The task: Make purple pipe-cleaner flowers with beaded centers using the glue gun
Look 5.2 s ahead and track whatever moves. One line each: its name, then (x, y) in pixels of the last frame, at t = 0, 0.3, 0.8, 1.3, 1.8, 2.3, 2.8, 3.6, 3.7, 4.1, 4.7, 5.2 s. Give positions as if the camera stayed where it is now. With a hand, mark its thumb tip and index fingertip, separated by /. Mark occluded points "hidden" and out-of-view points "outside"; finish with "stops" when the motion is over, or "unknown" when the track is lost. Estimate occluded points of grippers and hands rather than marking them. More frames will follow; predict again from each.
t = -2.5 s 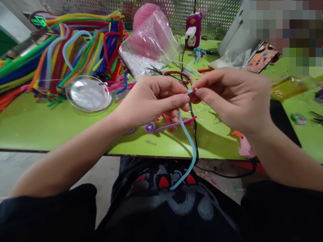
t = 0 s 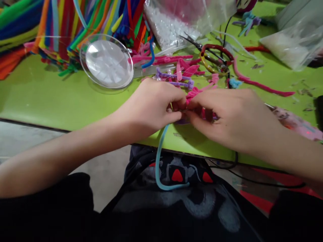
light blue pipe cleaner with pearl beads: (160, 145) (157, 142) (163, 145) (196, 146) (225, 171) (226, 165) (226, 164) (265, 82) (318, 110) (237, 115) (242, 131) (269, 134)
left hand: (181, 113)/(178, 115) (172, 113)/(181, 115) (173, 120)/(177, 121) (182, 119)/(184, 122) (178, 118)/(183, 123) (184, 119)/(185, 123) (183, 120)/(185, 124) (256, 68)/(241, 73) (262, 51)/(251, 53) (234, 55)/(233, 53) (287, 67)/(272, 68) unknown
right hand: (191, 111)/(193, 112) (192, 113)/(198, 119) (193, 117)/(201, 125) (192, 122)/(195, 129) (197, 126)/(194, 129) (195, 125)/(201, 130) (196, 125)/(199, 130) unknown

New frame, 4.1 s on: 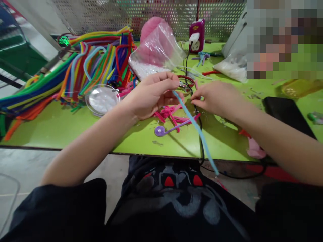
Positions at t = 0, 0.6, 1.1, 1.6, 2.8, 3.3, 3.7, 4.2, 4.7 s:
light blue pipe cleaner with pearl beads: (193, 121) (187, 131) (190, 129) (193, 128) (185, 127) (178, 128) (162, 131) (151, 141) (147, 142)
left hand: (179, 86)/(176, 86) (195, 93)/(189, 94) (203, 93)/(192, 93) (211, 100)/(193, 99) (205, 94)/(195, 94) (200, 98)/(198, 103) (190, 92)/(188, 102) (184, 108)/(188, 110) (186, 108)/(187, 112)
right hand: (193, 102)/(192, 102) (205, 90)/(199, 93) (204, 95)/(201, 84) (203, 101)/(218, 86) (206, 101)/(203, 91) (213, 94)/(210, 102) (199, 108)/(195, 94) (193, 107)/(189, 112) (197, 105)/(192, 108)

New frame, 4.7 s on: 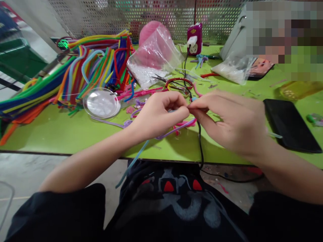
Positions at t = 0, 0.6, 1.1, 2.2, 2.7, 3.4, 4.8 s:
light blue pipe cleaner with pearl beads: (144, 147) (138, 146) (136, 145) (159, 142) (157, 142) (166, 138) (175, 139)
left hand: (183, 112)/(185, 116) (182, 109)/(184, 115) (184, 110)/(185, 116) (185, 109)/(184, 118) (185, 112)/(179, 126) (185, 106)/(184, 118) (202, 109)/(187, 116)
right hand: (195, 109)/(190, 112) (194, 109)/(189, 109) (195, 109)/(192, 111) (194, 110)/(192, 108) (194, 109)/(191, 106) (195, 107)/(191, 106) (203, 102)/(198, 103)

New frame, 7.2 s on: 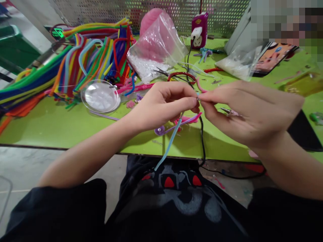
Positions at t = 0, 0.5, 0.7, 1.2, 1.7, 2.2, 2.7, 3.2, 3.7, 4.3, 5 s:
light blue pipe cleaner with pearl beads: (175, 132) (173, 133) (167, 134) (164, 134) (156, 138) (154, 136) (162, 138) (167, 131) (157, 139) (161, 130) (155, 140)
left hand: (200, 104)/(199, 110) (208, 104)/(196, 105) (214, 107)/(194, 109) (209, 112)/(196, 110) (192, 107)/(193, 111) (194, 98)/(188, 103) (191, 97)/(195, 102) (214, 94)/(193, 99) (188, 105)/(193, 110) (215, 108)/(194, 104) (199, 108)/(188, 113)
right hand: (205, 103)/(199, 103) (207, 96)/(208, 98) (205, 99)/(203, 103) (208, 98)/(206, 100) (206, 102)/(202, 103) (212, 93)/(209, 90) (206, 96)/(200, 96) (208, 94)/(205, 89) (199, 103)/(201, 105) (205, 101)/(201, 100) (200, 104)/(195, 109)

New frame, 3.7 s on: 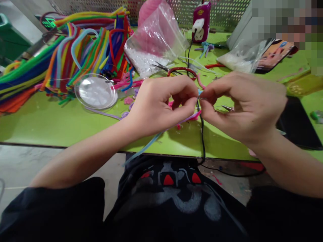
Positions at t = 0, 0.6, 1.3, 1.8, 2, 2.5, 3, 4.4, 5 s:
light blue pipe cleaner with pearl beads: (156, 137) (160, 128) (154, 138) (156, 143) (145, 148) (147, 146) (165, 160) (197, 144) (195, 138)
left hand: (189, 101)/(195, 107) (220, 104)/(195, 101) (201, 105)/(189, 110) (151, 140)/(161, 134) (144, 139)/(151, 137) (151, 129)/(157, 131) (162, 130)/(160, 134) (157, 129)/(163, 126) (157, 128)/(164, 123)
right hand: (201, 99)/(203, 102) (208, 97)/(204, 96) (202, 100)/(197, 105) (174, 114)/(173, 111) (163, 114)/(162, 117) (167, 123)/(169, 124) (169, 129)/(174, 132) unknown

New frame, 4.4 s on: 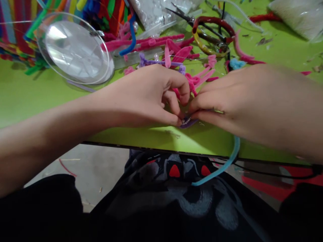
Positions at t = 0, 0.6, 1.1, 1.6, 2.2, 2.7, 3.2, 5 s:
light blue pipe cleaner with pearl beads: (237, 145) (233, 136) (236, 140) (261, 99) outside hidden hidden hidden
left hand: (172, 118)/(181, 114) (171, 115)/(183, 109) (178, 117)/(182, 103) (208, 92)/(195, 99) (247, 15)/(232, 37) outside unknown

